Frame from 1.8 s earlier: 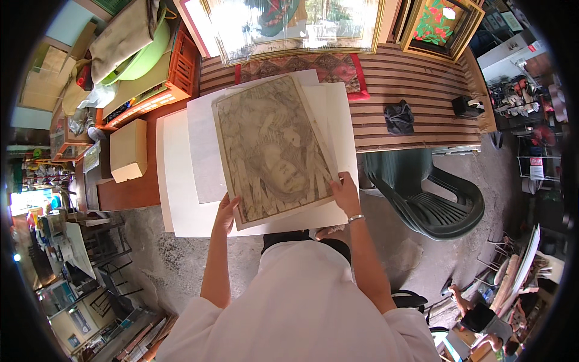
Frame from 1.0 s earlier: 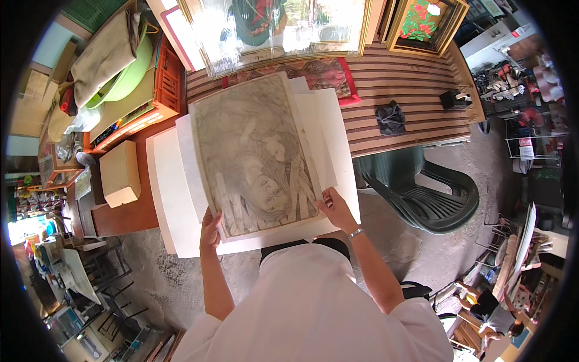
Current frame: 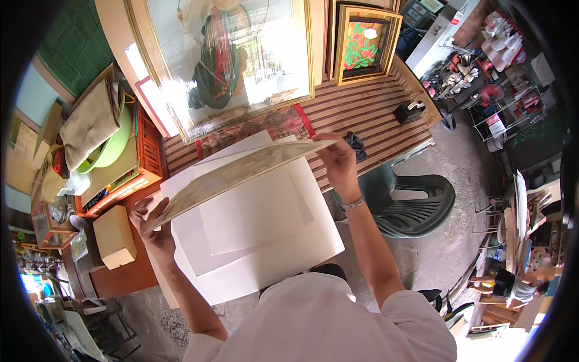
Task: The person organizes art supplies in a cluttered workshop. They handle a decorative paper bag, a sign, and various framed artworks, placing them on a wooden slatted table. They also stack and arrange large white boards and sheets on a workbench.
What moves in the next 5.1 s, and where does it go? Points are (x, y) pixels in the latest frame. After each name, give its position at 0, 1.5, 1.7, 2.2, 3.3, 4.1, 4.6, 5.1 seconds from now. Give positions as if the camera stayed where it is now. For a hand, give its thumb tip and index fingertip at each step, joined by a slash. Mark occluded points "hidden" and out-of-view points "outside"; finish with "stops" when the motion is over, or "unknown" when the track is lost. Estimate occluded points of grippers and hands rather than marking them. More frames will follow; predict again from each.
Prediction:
pencil portrait with black backing: (237, 172) (358, 43) (364, 36) (362, 39) (368, 42) stops
square cream sheet: (252, 208) (252, 208) (252, 208) (252, 208) (252, 208) (252, 208) (246, 198) (238, 205)
pale lavender-white sheet: (231, 210) (231, 210) (231, 210) (231, 210) (231, 210) (231, 210) (229, 209) (218, 209)
left hand: (171, 214)/(164, 202) (337, 17)/(332, 16) (335, 15)/(330, 13) (343, 17)/(339, 15) (297, 100)/(294, 97) (279, 238)/(276, 234) (220, 244)/(208, 243) (219, 258)/(209, 257)
right hand: (315, 150)/(315, 140) (382, 61)/(387, 61) (350, 96)/(366, 85) (332, 93)/(353, 82) (346, 99)/(353, 96) (330, 209)/(330, 203) (289, 208)/(297, 199) (288, 200)/(292, 191)

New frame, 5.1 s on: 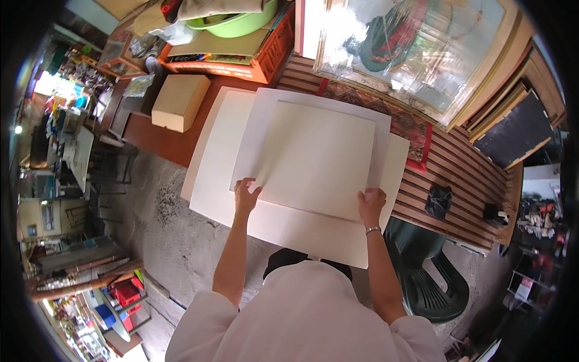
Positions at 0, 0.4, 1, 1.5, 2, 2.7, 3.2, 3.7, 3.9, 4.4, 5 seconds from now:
square cream sheet: (317, 161) (318, 157) (326, 160) (323, 173) (320, 172) (370, 158) (386, 150) (337, 173) (330, 190) (298, 173) (298, 173)
pale lavender-white sheet: (306, 156) (305, 152) (305, 158) (301, 172) (300, 175) (291, 179) (250, 197) (267, 222) (295, 210) (280, 173) (286, 169)
left hand: (260, 189)/(253, 181) (256, 178)/(240, 166) (244, 164)/(237, 166) (237, 182)/(234, 185) (239, 183)/(240, 186) (236, 181)/(243, 183) (188, 225)/(197, 224) (208, 243)/(218, 239) (217, 231)/(227, 228) (212, 173)/(208, 170) (234, 186)/(235, 184)
right hand: (359, 194)/(368, 190) (363, 187)/(371, 189) (371, 186)/(386, 189) (367, 204)/(380, 205) (353, 202)/(382, 203) (413, 218)/(419, 211) (425, 206)/(428, 199) (398, 201)/(397, 196) (388, 204)/(389, 201) (375, 197)/(382, 194) (488, 66)/(490, 76)

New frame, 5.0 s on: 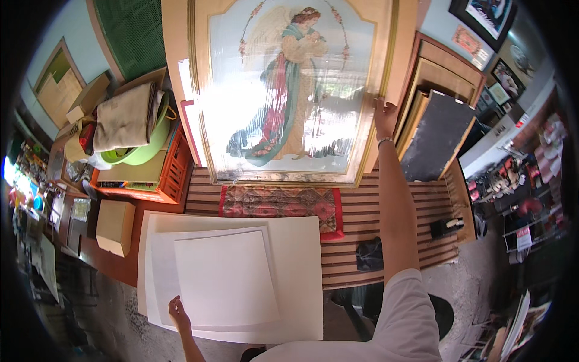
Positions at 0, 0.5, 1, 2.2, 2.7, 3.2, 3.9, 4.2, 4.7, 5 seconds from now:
large gold-framed angel picture: (291, 86) (291, 86) (296, 83) (213, 208) outside hidden hidden outside outside outside
left hand: (177, 299)/(178, 297) (179, 282)/(184, 281) (248, 167)/(223, 126) (233, 258)/(273, 202) outside/(458, 332) unknown
right hand: (377, 99)/(384, 106) (389, 95)/(378, 101) (406, 118)/(391, 117) unknown

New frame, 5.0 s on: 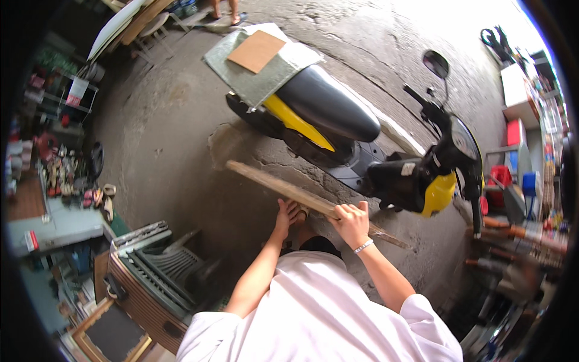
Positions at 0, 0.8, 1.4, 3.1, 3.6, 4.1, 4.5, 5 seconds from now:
large gold-framed angel picture: (312, 204) (326, 164) (334, 159) hidden hidden hidden hidden hidden
left hand: (280, 199)/(292, 200) (244, 257)/(252, 258) (250, 248)/(254, 247) (345, 268)/(347, 262) (300, 325)/(303, 318) outside/(253, 360) outside outside
right hand: (330, 219)/(339, 216) (363, 168)/(374, 167) (360, 165)/(368, 150) outside unknown

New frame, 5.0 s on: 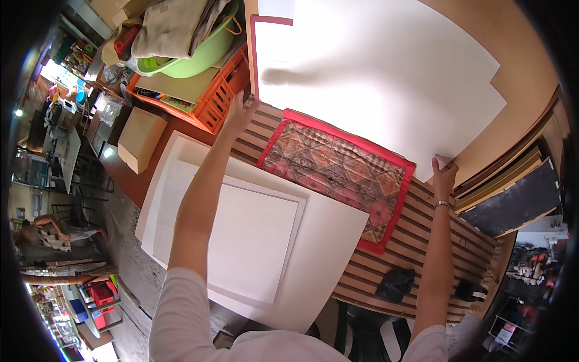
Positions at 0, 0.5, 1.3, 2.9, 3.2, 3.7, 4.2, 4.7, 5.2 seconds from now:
pair of large white boards: (371, 81) (363, 74) (377, 74) (294, 230) (295, 222) (308, 224) stops
small white cards: hidden hidden hidden hidden (325, 110) (438, 247) (432, 261) stops
bunch of white, maroon and black mat boards: (268, 36) (268, 36) (268, 36) (268, 36) (268, 36) (268, 36) (358, 90) (353, 88) (322, 166)
left hand: (258, 99)/(242, 92) (286, 82)/(252, 73) (300, 98)/(274, 83) (264, 299)/(268, 302) (256, 272)/(256, 273) (357, 102)/(349, 80) (361, 78)/(360, 48) (360, 72)/(360, 44) (307, 179)/(292, 172)
right hand: (433, 159)/(447, 163) (413, 151)/(433, 153) (441, 112)/(470, 109) (350, 110)/(361, 89) (352, 132)/(351, 129) (420, 290)/(434, 278) (413, 270)/(421, 259) (415, 94)/(426, 75) (362, 229)/(363, 210)

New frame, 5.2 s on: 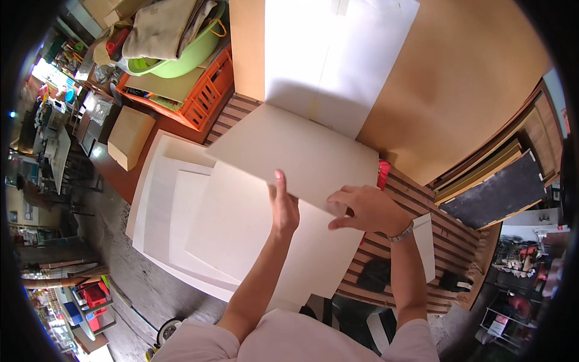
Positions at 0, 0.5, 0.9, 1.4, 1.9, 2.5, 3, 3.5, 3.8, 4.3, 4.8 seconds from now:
bunch of white, maroon and black mat boards: (299, 158) (284, 179) (250, 206) (214, 217) (231, 224) (354, 353) outside outside outside outside outside
taped white board with torn edge: (333, 59) (335, 55) (322, 52) (260, 211) (292, 308) outside hidden outside outside outside outside
left hand: (284, 170)/(272, 165) (276, 205)/(271, 196) (233, 250)/(231, 239) (217, 255)/(223, 248) (218, 268)/(232, 266) (312, 355)/(323, 345) outside outside outside outside outside
right hand: (336, 217)/(338, 199) (375, 65)/(404, 53) (384, 16)/(400, 1) (327, 259)/(300, 239) (314, 357)/(306, 350) outside outside outside outside outside outside

